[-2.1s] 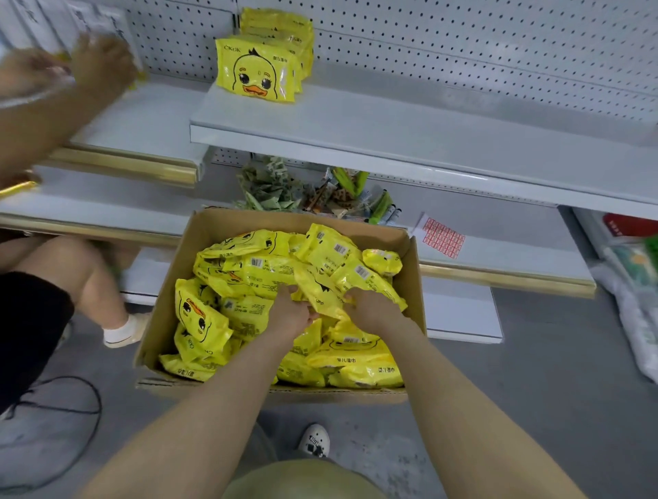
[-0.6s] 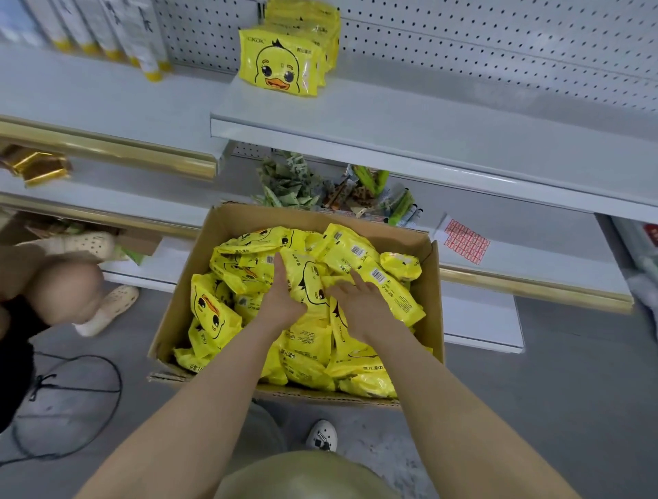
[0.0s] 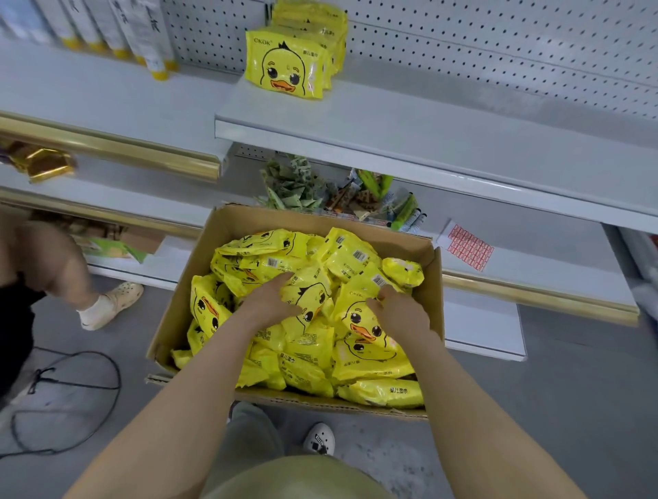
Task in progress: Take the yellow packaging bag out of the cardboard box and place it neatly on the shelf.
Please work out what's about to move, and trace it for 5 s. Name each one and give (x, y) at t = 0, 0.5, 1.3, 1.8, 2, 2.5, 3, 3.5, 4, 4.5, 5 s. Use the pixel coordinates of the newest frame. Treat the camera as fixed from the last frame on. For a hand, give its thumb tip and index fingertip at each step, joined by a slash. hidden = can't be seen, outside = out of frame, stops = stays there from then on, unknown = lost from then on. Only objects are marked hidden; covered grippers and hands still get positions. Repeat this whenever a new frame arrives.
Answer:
yellow duck wipes pack: (305, 298) (301, 295) (232, 128) (236, 105) (240, 98) (285, 92) (289, 93) (281, 86) stops
yellow duck wipes pack: (362, 321) (360, 318) (315, 106) (280, 67) (285, 69) (290, 53) (284, 57) stops
yellow duck wipes pack: hidden hidden hidden hidden hidden hidden hidden (297, 324) (271, 322) (283, 300) (310, 350)
yellow duck wipes pack: hidden hidden hidden hidden hidden hidden hidden hidden (307, 336) (328, 313) (345, 307)
left hand: (298, 310)/(291, 272) (282, 306)/(297, 267) (209, 149)/(215, 100) (209, 112)/(225, 74) (215, 103)/(235, 67) (258, 78)/(283, 58) (257, 89)/(280, 58) (282, 164)/(304, 143) (273, 309)/(296, 294) (285, 285)/(282, 274) (301, 320)/(314, 283)
right hand: (367, 298)/(380, 300) (357, 309)/(375, 282) (339, 119)/(342, 108) (302, 67)/(297, 47) (303, 78)/(304, 61) (333, 76)/(319, 57) (347, 85)/(338, 54) (348, 164)/(338, 143) (304, 329)/(304, 312) (338, 292)/(336, 286) (369, 308)/(353, 295)

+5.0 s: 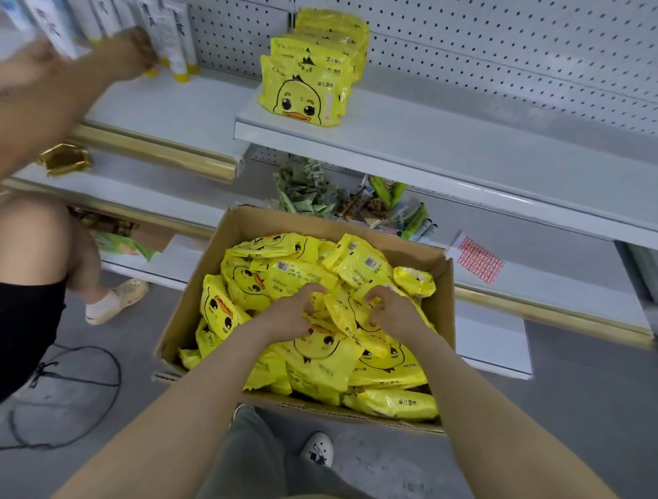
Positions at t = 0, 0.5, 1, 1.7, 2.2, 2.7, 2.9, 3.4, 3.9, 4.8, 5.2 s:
yellow duck wipes pack: (321, 355) (320, 372) (317, 317) (302, 348) (304, 325) (293, 176) (294, 129) (317, 108) (319, 104) (303, 97) (303, 97)
yellow duck wipes pack: (355, 314) (348, 319) (372, 317) (379, 321) (363, 320) (374, 190) (376, 162) (392, 126) (392, 98) (418, 65) (401, 54)
left hand: (311, 324)/(326, 288) (307, 365)/(325, 325) (313, 315)/(287, 283) (308, 328)/(303, 311) (276, 324)/(306, 299) (262, 171)/(285, 160) (255, 109)/(288, 103) (284, 110)/(310, 88) (328, 71)/(340, 46) (389, 77)/(397, 29) (386, 82)/(386, 46)
right hand: (379, 316)/(364, 302) (345, 333)/(355, 281) (394, 302)/(402, 306) (375, 305)/(391, 279) (360, 330)/(357, 290) (370, 202)/(374, 183) (375, 173)/(377, 151) (390, 139)/(392, 118) (392, 109)/(402, 81) (440, 62)/(435, 45) (420, 59)/(417, 35)

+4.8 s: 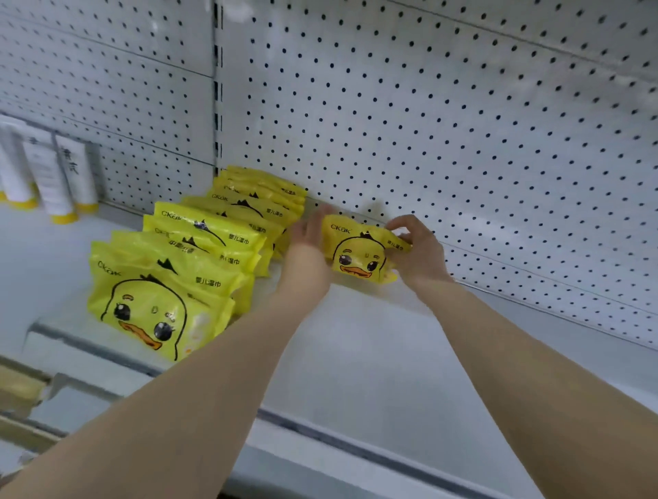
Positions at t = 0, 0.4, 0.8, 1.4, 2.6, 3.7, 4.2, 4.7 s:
yellow duck wipes pack: (362, 250) (344, 230) (344, 231) (346, 218) stops
left hand: (323, 261)/(333, 209) (324, 258)/(325, 218) (325, 258)/(324, 219) (353, 304)/(354, 255) outside outside outside outside
right hand: (391, 251)/(383, 231) (368, 237)/(363, 212) (373, 244)/(367, 210) (398, 310)/(384, 269) outside outside outside outside

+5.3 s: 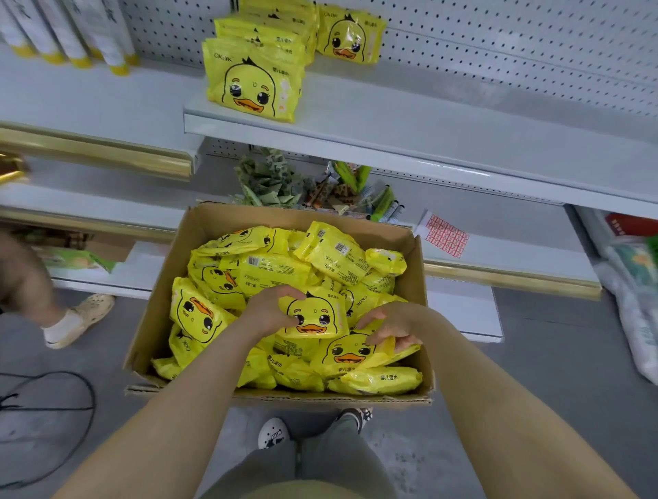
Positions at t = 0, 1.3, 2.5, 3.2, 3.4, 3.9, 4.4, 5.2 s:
yellow duck wipes pack: (314, 315) (358, 116) (349, 61) (355, 53) stops
yellow duck wipes pack: (360, 350) (416, 81) (360, 23) (355, 23) (355, 23) (355, 23) hidden hidden
yellow duck wipes pack: (272, 274) (272, 274) (272, 274) (272, 274) (272, 274) (272, 274) (287, 274) (289, 283)
yellow duck wipes pack: (337, 254) (337, 254) (337, 254) (337, 254) (337, 254) (337, 254) (327, 258) (335, 281)
left hand: (298, 322)/(306, 298) (341, 109)/(362, 81) (330, 56)/(344, 30) (354, 69)/(354, 34) (363, 79)/(363, 38) (325, 149)/(336, 124) (274, 272)/(285, 244) (279, 284)/(285, 268)
right hand: (365, 345)/(355, 328) (429, 80)/(427, 56) (378, 52)/(381, 31) (393, 65)/(396, 39) (395, 78)/(394, 58) (368, 161)/(365, 143) (337, 272)/(329, 244) (346, 279)/(345, 268)

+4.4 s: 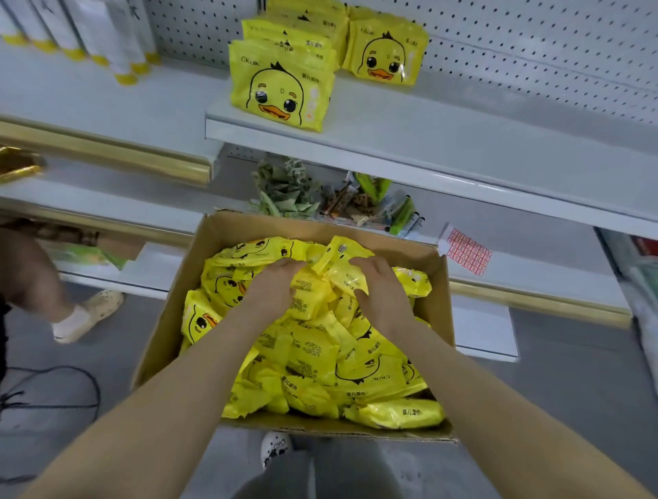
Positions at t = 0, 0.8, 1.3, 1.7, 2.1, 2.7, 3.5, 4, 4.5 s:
yellow duck wipes pack: (306, 293) (309, 304) (318, 338) (310, 348) (327, 326) (324, 350) (344, 222) (413, 111) (410, 67)
yellow duck wipes pack: (347, 276) (355, 300) (369, 318) (370, 318) (370, 322) (372, 323) (423, 209) (483, 109) (481, 90)
left hand: (292, 288)/(304, 259) (297, 301)/(303, 285) (308, 339)/(309, 301) (309, 350)/(305, 315) (316, 310)/(292, 284) (315, 332)/(311, 300) (315, 220)/(329, 182) (357, 124)/(367, 80) (368, 96)/(378, 52)
right hand: (359, 293)/(351, 262) (368, 300)/(367, 288) (391, 302)/(395, 303) (378, 327)/(388, 299) (375, 328)/(385, 289) (382, 323)/(371, 300) (433, 216)/(431, 202) (493, 117)/(491, 96) (492, 97)/(488, 79)

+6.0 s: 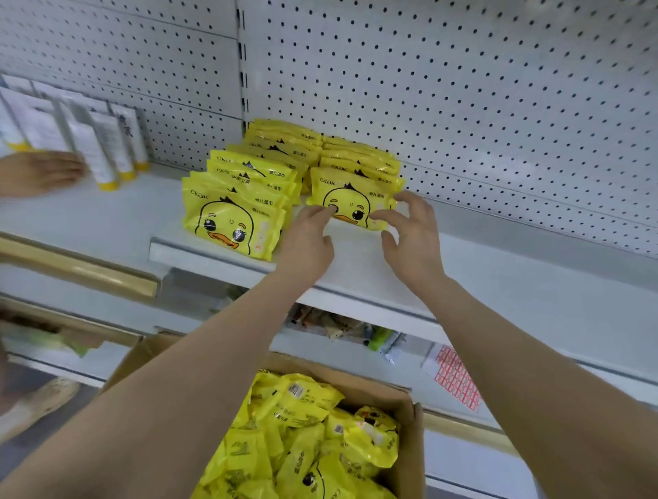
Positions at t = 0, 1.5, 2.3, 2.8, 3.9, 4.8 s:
yellow duck wipes pack: (301, 401) (294, 447) (294, 448) (308, 449) (242, 490) (354, 244)
yellow duck wipes pack: (372, 434) (349, 452) (339, 471) outside (333, 455) (437, 241)
left hand: (321, 235)/(330, 204) (262, 436)/(283, 422) (284, 464)/(282, 447) (283, 492)/(325, 423) outside/(224, 467) (311, 250)/(325, 226)
right hand: (390, 237)/(374, 221) (361, 489)/(352, 463) outside/(358, 449) outside/(340, 469) (347, 476)/(338, 441) (462, 262)/(453, 236)

